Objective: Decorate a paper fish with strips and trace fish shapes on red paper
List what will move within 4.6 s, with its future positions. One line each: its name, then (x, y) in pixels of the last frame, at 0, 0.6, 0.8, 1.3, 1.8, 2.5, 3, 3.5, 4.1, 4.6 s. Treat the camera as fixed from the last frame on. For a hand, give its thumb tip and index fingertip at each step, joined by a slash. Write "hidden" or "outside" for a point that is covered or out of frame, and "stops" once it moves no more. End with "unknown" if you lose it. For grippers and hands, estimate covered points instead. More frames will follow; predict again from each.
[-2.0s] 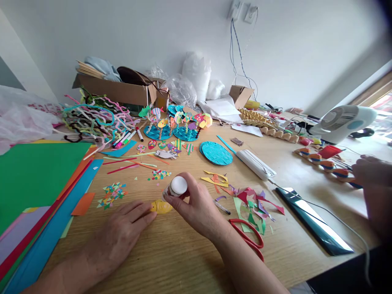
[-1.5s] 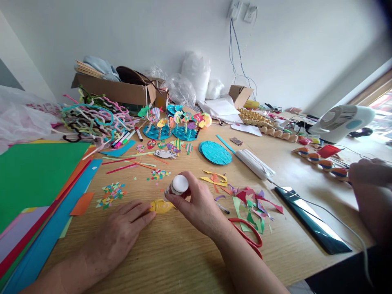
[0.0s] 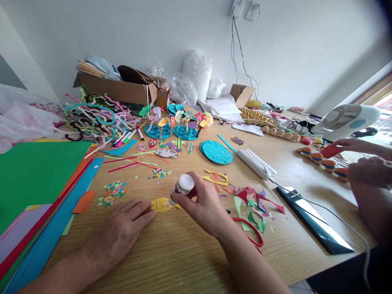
small white glue bottle: (183, 186) (178, 191) (182, 187) (179, 186) (182, 184) (178, 188) (180, 186) (176, 189) (193, 172) (176, 168)
left hand: (137, 215)/(157, 213) (138, 216)/(156, 213) (138, 216)/(157, 213) (134, 216)/(157, 213) (135, 217)/(157, 213) (136, 217)/(157, 213) (135, 216)/(157, 213) (136, 216)/(155, 212) (149, 213)/(161, 197) (189, 177)/(185, 169)
right hand: (173, 193)/(180, 189) (169, 199)/(174, 194) (172, 195)/(178, 191) (170, 192)/(176, 188) (172, 191)/(179, 188) (169, 196)/(175, 191) (169, 195)/(176, 190) (169, 196)/(175, 191) (206, 164)/(202, 168) (191, 184)/(191, 175)

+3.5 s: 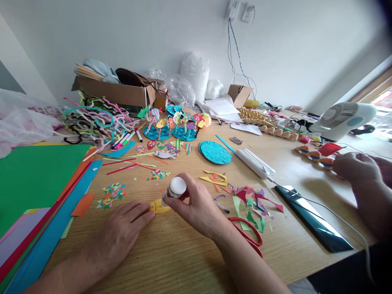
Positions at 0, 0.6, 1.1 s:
small white glue bottle: (175, 189) (192, 172) (175, 169)
left hand: (135, 218)/(155, 213) (148, 215)/(160, 198) (188, 177)/(184, 169)
right hand: (168, 197)/(174, 192) (205, 164)/(200, 169) (189, 185)/(190, 176)

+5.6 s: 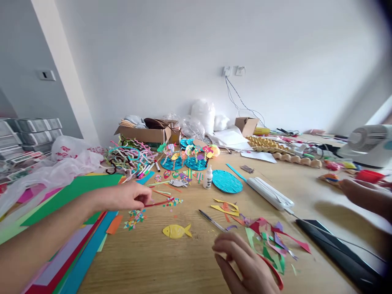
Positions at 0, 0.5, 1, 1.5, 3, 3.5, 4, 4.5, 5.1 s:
red paper strip: (156, 203) (181, 241) (184, 254) (179, 243) (173, 240) (171, 242) (170, 243) (171, 239) (172, 238)
left hand: (141, 205)/(141, 208) (171, 229)/(174, 239) (168, 229)/(168, 233) (173, 235)/(181, 237) (179, 230)/(173, 231) (177, 227)/(170, 229) (171, 225)/(166, 227) (171, 224)/(168, 227) (171, 223)/(170, 226)
right hand: (218, 249)/(211, 247) (189, 250)/(185, 266) (210, 239)/(205, 245) (186, 254)/(182, 261) (177, 253)/(173, 261) (174, 252)/(170, 262) (169, 254)/(173, 264) (169, 260)/(173, 261) (172, 258)/(174, 259)

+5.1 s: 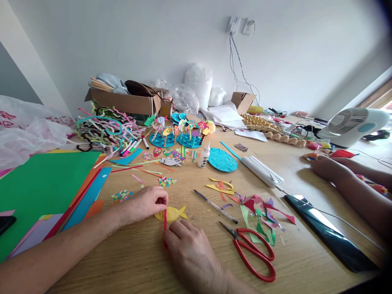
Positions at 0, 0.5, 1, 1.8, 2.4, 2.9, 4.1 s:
right hand: (165, 241)/(168, 244) (166, 240)/(167, 244) (164, 237)/(167, 245) (166, 239)/(167, 244) (165, 239)/(167, 244) (166, 240)/(167, 244) (163, 253)/(163, 252)

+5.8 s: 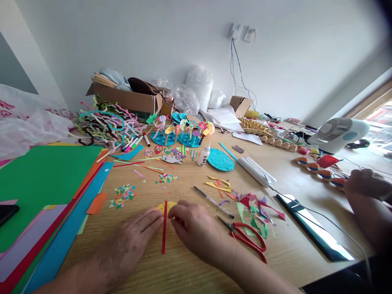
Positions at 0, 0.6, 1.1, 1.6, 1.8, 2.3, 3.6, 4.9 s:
right hand: (175, 219)/(168, 221) (165, 246)/(161, 241) (174, 208)/(168, 212) (170, 207)/(166, 212) (171, 200)/(167, 204) (170, 198)/(167, 204) (170, 210)/(165, 214) (177, 233)/(175, 237)

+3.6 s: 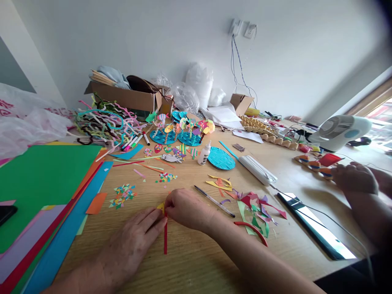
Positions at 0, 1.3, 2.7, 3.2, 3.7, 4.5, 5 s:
red paper strip: (165, 230) (167, 229) (173, 237) stops
light green paper strip: (149, 167) (149, 167) (149, 167) (151, 165) (187, 142) (213, 241) hidden
left hand: (146, 228)/(167, 220) (147, 227)/(166, 220) (138, 160)/(139, 155) (141, 154)/(140, 149) (160, 153)/(154, 155) (182, 201)/(184, 210) (197, 202)/(189, 206)
right hand: (170, 209)/(166, 213) (178, 233)/(176, 237) unknown

